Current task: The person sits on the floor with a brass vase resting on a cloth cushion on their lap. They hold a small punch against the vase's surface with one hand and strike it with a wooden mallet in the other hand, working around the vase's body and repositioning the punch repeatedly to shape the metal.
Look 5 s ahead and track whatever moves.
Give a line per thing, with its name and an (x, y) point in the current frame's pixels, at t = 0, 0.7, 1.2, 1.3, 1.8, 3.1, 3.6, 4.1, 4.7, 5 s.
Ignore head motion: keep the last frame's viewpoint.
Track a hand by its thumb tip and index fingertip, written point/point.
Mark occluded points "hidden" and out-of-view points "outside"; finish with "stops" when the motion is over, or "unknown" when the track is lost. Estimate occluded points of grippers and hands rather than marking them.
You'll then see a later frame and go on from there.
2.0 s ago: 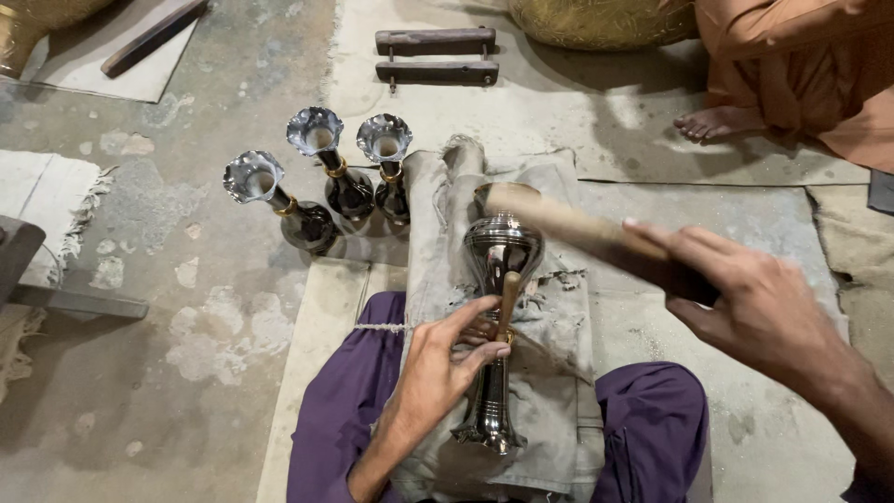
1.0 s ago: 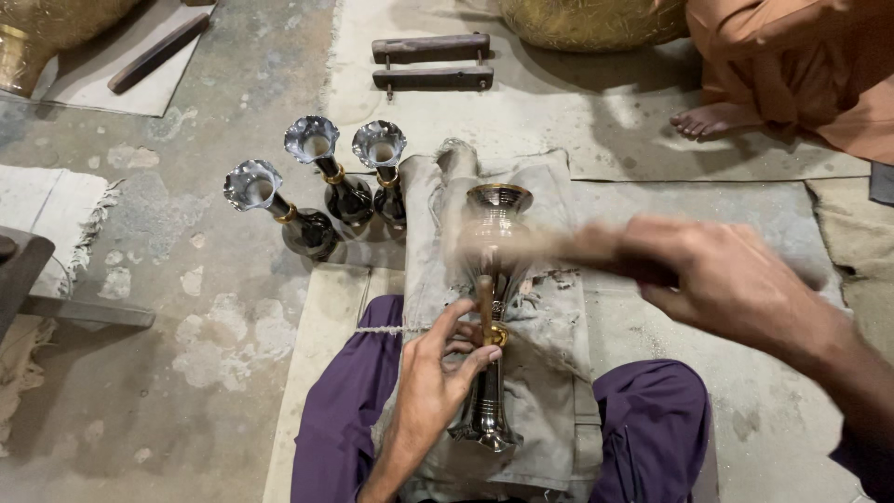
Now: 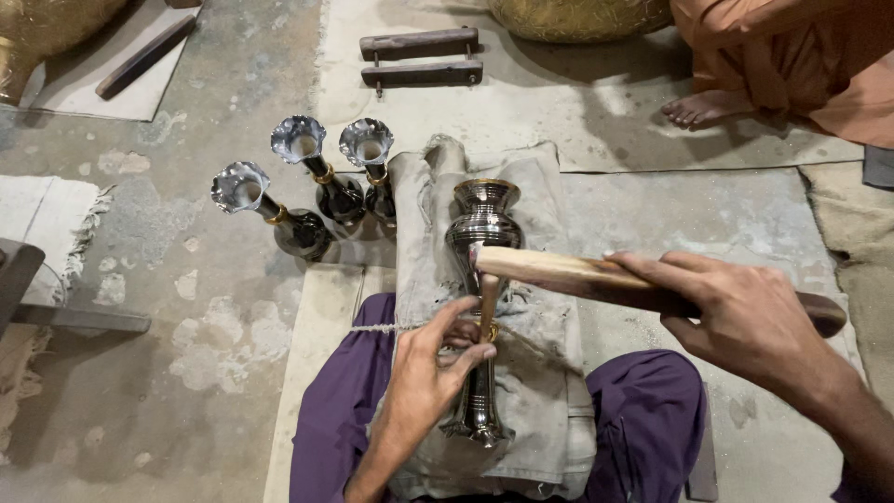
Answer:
long flat wooden mallet: (636, 286) (622, 248) (622, 261) (622, 282) (654, 287) (640, 318) (652, 296) (662, 210) (629, 232) (595, 207)
small punch tool: (487, 309) (494, 305) (506, 307) (511, 305) (526, 316) (519, 323) (506, 300) (516, 307) (497, 302) (473, 301)
left hand: (492, 344)/(480, 297) (493, 346)/(483, 294) (500, 345)/(496, 294) (503, 346)/(502, 295) (513, 353)/(518, 302) (506, 354)/(515, 307) (503, 344)/(500, 292) (505, 348)/(509, 295) (502, 343)/(491, 294) (497, 344)/(476, 297)
right hand: (677, 322)/(633, 265) (641, 310)/(627, 232) (650, 321)/(623, 264) (663, 322)/(644, 265) (654, 335)/(661, 262) (681, 354)/(664, 300) (633, 367)/(637, 319) (698, 284)/(687, 227) (698, 240)/(623, 206) (654, 207)/(588, 187)

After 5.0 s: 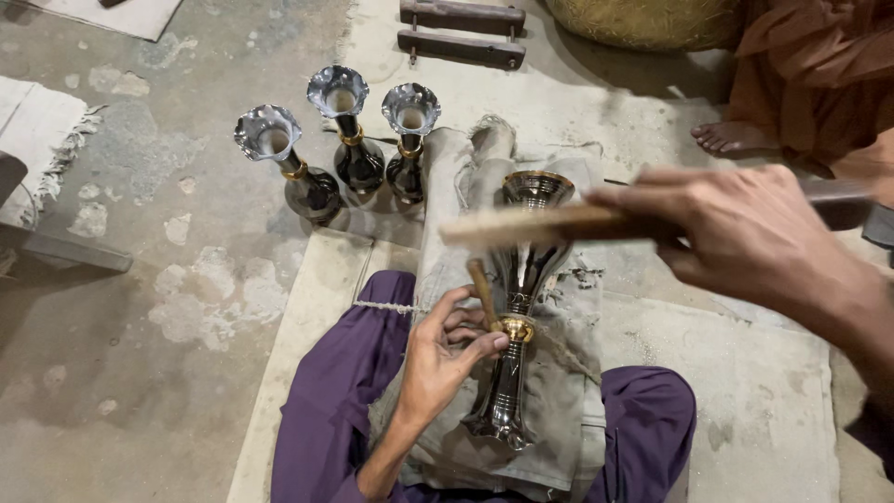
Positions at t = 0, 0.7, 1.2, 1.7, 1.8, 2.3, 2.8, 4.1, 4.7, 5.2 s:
long flat wooden mallet: (622, 221) (594, 203) (622, 272) (656, 266) (648, 292) (662, 313) (661, 302) (565, 202) (620, 285) (627, 294)
small punch tool: (485, 293) (474, 301) (518, 303) (522, 308) (525, 316) (536, 330) (532, 328) (475, 319) (511, 317) (507, 322)
left hand: (503, 340)/(487, 290) (494, 343)/(473, 297) (512, 347)/(510, 295) (517, 353)/(514, 298) (517, 354)/(517, 301) (515, 361)/(536, 307) (510, 361)/(530, 310) (495, 361)/(474, 313) (507, 362)/(502, 308) (506, 362)/(501, 309)
right hand: (682, 230)/(619, 199) (637, 216)/(562, 182) (673, 308)/(635, 247) (697, 305)/(682, 233) (698, 326)/(662, 271) (698, 338)/(679, 281) (695, 321)/(677, 277) (625, 242)/(565, 178) (661, 321)/(615, 252) (666, 319)/(632, 266)

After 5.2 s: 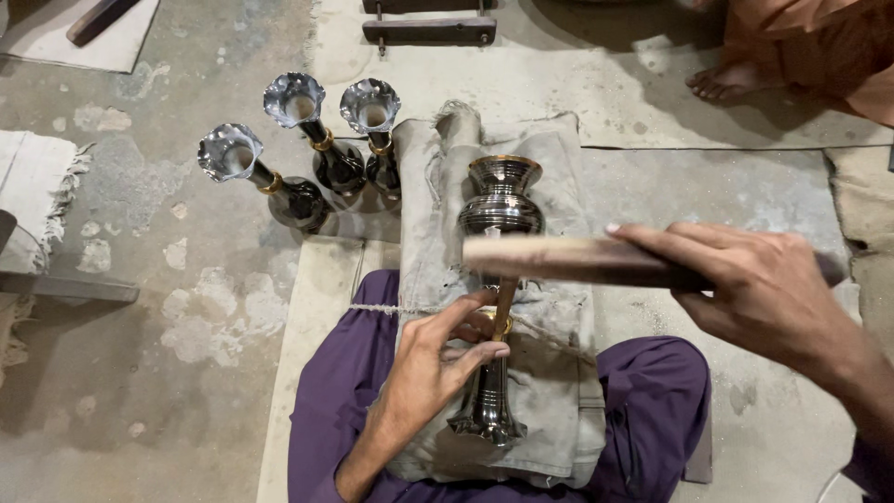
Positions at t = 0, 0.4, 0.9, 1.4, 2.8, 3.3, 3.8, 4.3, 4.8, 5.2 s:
long flat wooden mallet: (629, 263) (636, 283) (644, 303) (572, 387) (587, 284) (624, 253) (647, 257) (617, 303) (624, 299) (622, 282)
small punch tool: (503, 307) (520, 309) (533, 327) (438, 319) (504, 295) (509, 294) (526, 294) (546, 303) (518, 299) (490, 295)
left hand: (505, 348)/(496, 295) (511, 354)/(512, 299) (511, 362)/(528, 311) (475, 354)/(444, 304) (496, 335)/(490, 284) (496, 335)/(496, 285) (510, 336)/(515, 288) (498, 332)/(534, 300) (506, 338)/(516, 293) (494, 336)/(479, 285)
right hand: (674, 283)/(630, 233) (672, 309)/(642, 256) (681, 326)/(662, 280) (569, 440)/(564, 379) (621, 324)/(601, 260) (658, 299)/(644, 233) (650, 320)/(649, 256) (641, 345)/(651, 283) (655, 337)/(647, 279) (644, 302)/(607, 254)

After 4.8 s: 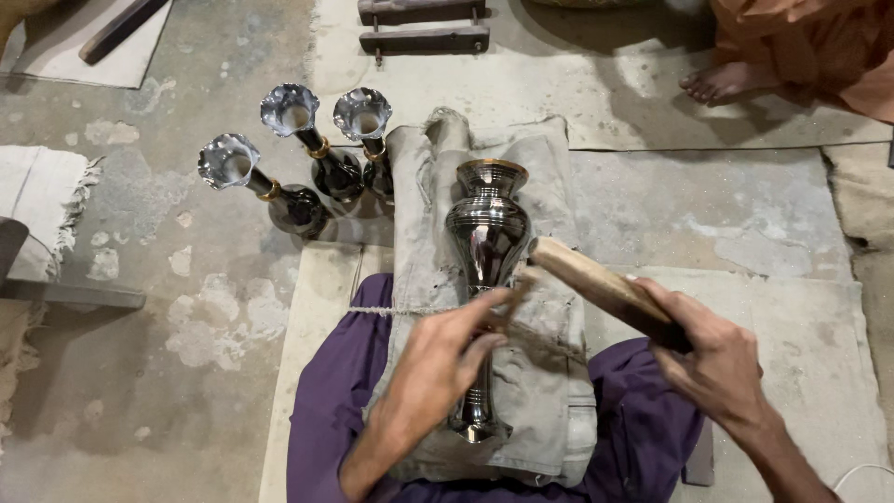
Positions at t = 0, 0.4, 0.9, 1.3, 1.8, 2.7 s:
long flat wooden mallet: (622, 300) (617, 283) (610, 245) (592, 241) (614, 242) (632, 299)
small punch tool: (513, 300) (484, 298) (482, 305) (480, 308) (490, 312) (533, 309)
left hand: (500, 340)/(510, 295) (488, 337)/(473, 287) (488, 340)/(475, 293) (487, 346)/(472, 289) (486, 352)/(477, 299) (516, 347)/(524, 297)
right hand: (654, 338)/(644, 280) (640, 302)/(602, 255) (647, 272)/(596, 217) (645, 278)/(597, 212) (677, 292)/(644, 215) (657, 346)/(654, 275)

